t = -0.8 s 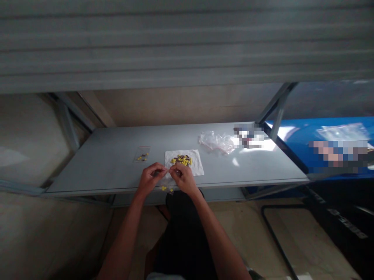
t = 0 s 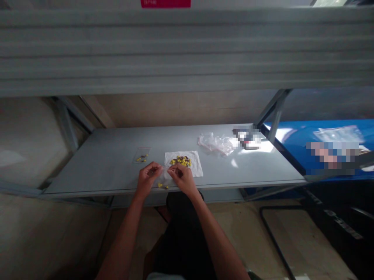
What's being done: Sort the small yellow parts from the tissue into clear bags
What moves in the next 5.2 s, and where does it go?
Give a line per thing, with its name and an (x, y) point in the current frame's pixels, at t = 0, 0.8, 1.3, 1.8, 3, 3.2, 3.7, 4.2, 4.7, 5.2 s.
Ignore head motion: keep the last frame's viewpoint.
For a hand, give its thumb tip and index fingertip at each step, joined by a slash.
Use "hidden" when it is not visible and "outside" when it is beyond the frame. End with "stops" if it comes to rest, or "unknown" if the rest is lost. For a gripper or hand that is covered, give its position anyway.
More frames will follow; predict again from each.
small clear zip bag with yellow parts: (164, 179) (165, 179) (165, 179) (165, 179) (162, 181) (163, 180) (163, 178) (159, 175) (142, 157) (144, 154)
left hand: (163, 169)/(162, 171) (164, 170)/(164, 170) (166, 171)/(165, 172) (164, 170)/(163, 171) (166, 171)/(164, 171) (165, 170)/(163, 172) (162, 168)/(162, 169) (154, 163)/(155, 166) (139, 148)/(140, 151) (153, 160)/(152, 151)
right hand: (168, 170)/(169, 173) (171, 169)/(172, 173) (169, 171)/(169, 174) (169, 170)/(170, 173) (168, 172)/(168, 175) (168, 172)/(168, 175) (169, 170)/(170, 175) (173, 167)/(170, 173) (176, 164)/(172, 175) (204, 152)/(203, 145)

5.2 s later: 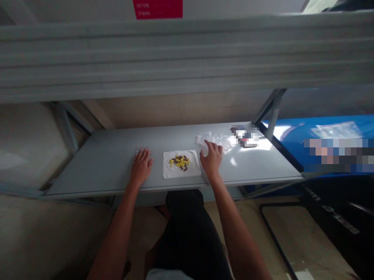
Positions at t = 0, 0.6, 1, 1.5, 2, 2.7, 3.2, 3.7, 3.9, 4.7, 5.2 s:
small clear zip bag: hidden (202, 145) (180, 158) (172, 167) (172, 168) (163, 166) (171, 169) (171, 168) (171, 170) (170, 168) (167, 167)
left hand: (152, 160)/(150, 152) (155, 159)/(152, 150) (179, 156)/(178, 151) (171, 165)/(172, 160) (175, 168)/(175, 162) (164, 162)/(162, 155) (170, 167)/(172, 162) (171, 167)/(173, 163) (170, 167)/(172, 163) (171, 168)/(169, 160) (168, 165)/(166, 159)
right hand: (201, 151)/(201, 144) (204, 146)/(201, 144) (185, 159)/(183, 159) (185, 169)/(184, 168) (180, 167)/(179, 166) (182, 167)/(180, 165) (179, 166)/(178, 166) (177, 169)/(176, 167) (177, 170)/(172, 168) (179, 166)/(177, 165) (179, 167)/(173, 163)

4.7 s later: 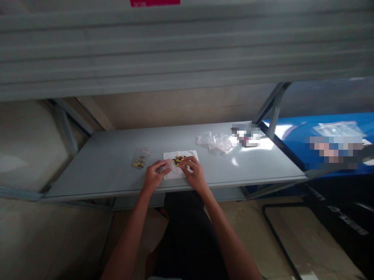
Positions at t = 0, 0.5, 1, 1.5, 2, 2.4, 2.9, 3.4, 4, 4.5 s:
small clear zip bag: (171, 168) (168, 167) (163, 168) (172, 168) (165, 168) (171, 169) (168, 169) (171, 169) (169, 169) (175, 171)
left hand: (172, 168)/(170, 160) (169, 165)/(167, 159) (165, 163)/(162, 156) (172, 167)/(172, 161) (166, 163)/(166, 158) (173, 167)/(173, 162) (169, 165)/(169, 160) (172, 167)/(173, 162) (169, 166)/(169, 159) (173, 171)/(174, 163)

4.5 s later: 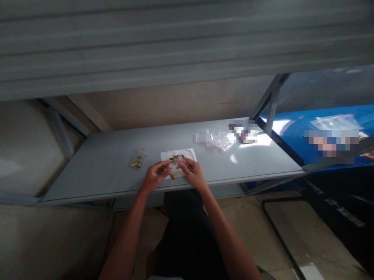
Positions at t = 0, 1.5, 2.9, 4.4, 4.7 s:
small clear zip bag: (174, 170) (168, 176) stops
left hand: (172, 170)/(172, 162) (169, 167)/(170, 169) (169, 167)/(170, 169) (167, 166)/(167, 168) (169, 168)/(170, 169)
right hand: (181, 162)/(180, 165) (171, 168)/(171, 171) stops

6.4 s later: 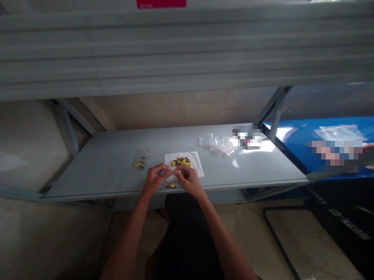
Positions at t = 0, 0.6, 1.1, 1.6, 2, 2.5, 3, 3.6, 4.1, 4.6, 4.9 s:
small clear zip bag: (171, 179) (171, 180) (172, 179) (175, 181) (147, 165) hidden hidden (139, 160) stops
small clear zip bag: hidden hidden hidden hidden hidden hidden hidden (205, 136) (201, 134) (157, 159) (163, 167)
left hand: (173, 171)/(172, 173) (170, 169)/(171, 171) (169, 169)/(168, 171) (174, 170)/(173, 172) (145, 156)/(145, 160) (152, 158)/(152, 153) (152, 161)/(151, 151) (146, 161)/(150, 158) (148, 160)/(151, 158) (157, 157)/(155, 154) (164, 163)/(161, 159)
right hand: (175, 171)/(175, 173) (177, 170)/(174, 175) (176, 170)/(175, 174) (176, 169)/(177, 173) (181, 163)/(178, 172) (183, 162)/(180, 172) (209, 150)/(207, 146) (203, 144)/(202, 133) (205, 138)/(202, 136) (194, 160)/(189, 157) (189, 165)/(187, 165)

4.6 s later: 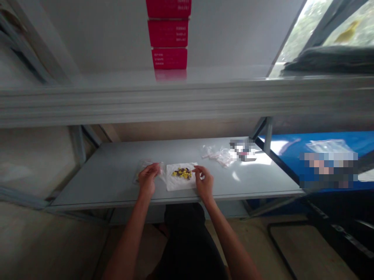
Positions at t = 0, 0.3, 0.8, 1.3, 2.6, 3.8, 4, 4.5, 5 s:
small clear zip bag: (160, 170) (166, 178) (172, 179) (173, 181) (173, 180) (167, 176) (167, 176) (177, 180) (170, 177)
left hand: (160, 168)/(158, 165) (167, 174)/(164, 169) (173, 179)/(173, 172) (174, 179)/(173, 173) (173, 178)/(173, 172) (166, 170)/(167, 166) (168, 172)/(167, 166) (178, 178)/(178, 174) (170, 173)/(170, 167)
right hand: (194, 171)/(190, 169) (190, 176)/(188, 176) (189, 176)/(185, 174) (187, 177)/(186, 176) (194, 178)/(191, 177) (191, 173)/(185, 171) (187, 177)/(184, 176) (183, 178)/(181, 179) (188, 176)/(184, 174)

